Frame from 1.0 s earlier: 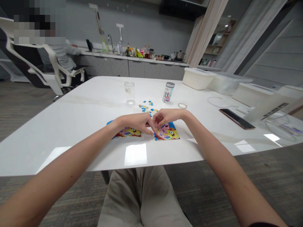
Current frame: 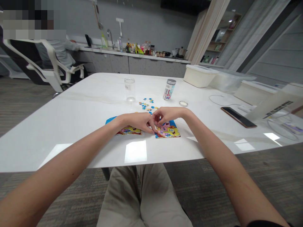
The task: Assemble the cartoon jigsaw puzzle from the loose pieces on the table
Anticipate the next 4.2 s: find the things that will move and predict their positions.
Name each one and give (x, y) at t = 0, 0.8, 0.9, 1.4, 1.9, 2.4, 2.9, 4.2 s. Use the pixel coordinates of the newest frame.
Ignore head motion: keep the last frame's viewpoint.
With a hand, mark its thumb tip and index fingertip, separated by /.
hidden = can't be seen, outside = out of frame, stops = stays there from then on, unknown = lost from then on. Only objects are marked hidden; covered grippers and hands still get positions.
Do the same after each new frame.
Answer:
left hand: (154, 134)/(157, 135) (153, 134)/(157, 135) (153, 134)/(157, 135) (155, 127)/(156, 129) (131, 125)/(126, 113) stops
right hand: (158, 126)/(154, 125) (159, 126)/(154, 125) (159, 127)/(154, 125) (157, 117)/(154, 117) (167, 106)/(165, 108) (163, 112)/(163, 111) (163, 112)/(162, 112) (172, 110)/(168, 111)

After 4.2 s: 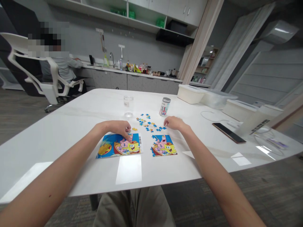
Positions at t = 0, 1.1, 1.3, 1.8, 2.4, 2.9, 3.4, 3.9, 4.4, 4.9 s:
small blue jigsaw piece: hidden hidden hidden (140, 123) (140, 126) (144, 125) (146, 125) (146, 125) (150, 128) (154, 138)
left hand: (131, 142)/(124, 132) (128, 134)/(125, 130) (133, 125)/(133, 123) (138, 124)/(139, 122) (140, 126)/(140, 126) (144, 128)/(143, 129) (146, 129)/(144, 129) (146, 129)/(144, 130) (149, 141)/(147, 141) (150, 149)/(155, 148)
right hand: (169, 126)/(165, 126) (167, 125)/(164, 125) (159, 121)/(156, 123) (156, 124)/(153, 125) (156, 124)/(153, 125) (146, 125)/(144, 126) (147, 126)/(149, 125) (146, 128)/(148, 125) (153, 130)/(150, 129) (157, 138)/(154, 138)

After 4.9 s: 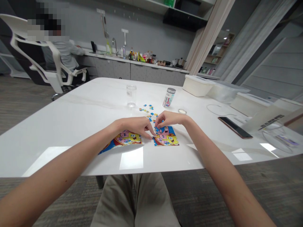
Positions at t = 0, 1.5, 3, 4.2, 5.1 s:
left hand: (151, 139)/(156, 138) (151, 140)/(157, 138) (152, 133)/(157, 131) (151, 134)/(155, 131) (137, 121)/(134, 116)
right hand: (159, 129)/(156, 129) (158, 130)/(156, 130) (158, 128)/(156, 127) (157, 121)/(156, 122) (156, 116)/(156, 116)

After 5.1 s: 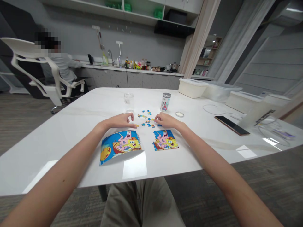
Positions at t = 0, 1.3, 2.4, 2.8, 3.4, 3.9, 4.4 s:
left hand: (137, 128)/(133, 122) (133, 133)/(138, 122) stops
right hand: (155, 121)/(155, 121) (160, 125)/(160, 122) (156, 123)/(153, 121) (152, 121)/(150, 121) (151, 119)/(149, 119) (151, 119)/(149, 118) (151, 120)/(149, 116)

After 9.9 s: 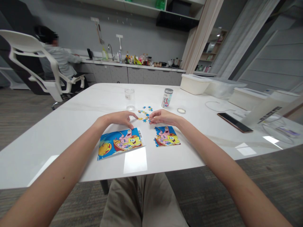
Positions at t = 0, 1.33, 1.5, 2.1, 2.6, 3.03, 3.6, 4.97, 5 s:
small blue patterned jigsaw piece: (150, 122) (147, 118) (148, 118) (148, 116) (147, 114) (148, 115) (146, 116) stops
left hand: (134, 129)/(138, 119) (146, 122)/(145, 121) (150, 124)/(149, 124) (149, 120)/(148, 124) (149, 118)/(147, 123) (149, 118)/(147, 122) (149, 121)/(146, 121) (146, 118)/(144, 122) (146, 118)/(144, 122)
right hand: (151, 122)/(150, 119) (148, 118)/(150, 115) (148, 118)/(149, 116) (147, 118)/(149, 115) (146, 117)/(147, 113) (148, 116)/(148, 114) (147, 117)/(147, 114) (148, 120)/(147, 113) (148, 120)/(147, 113)

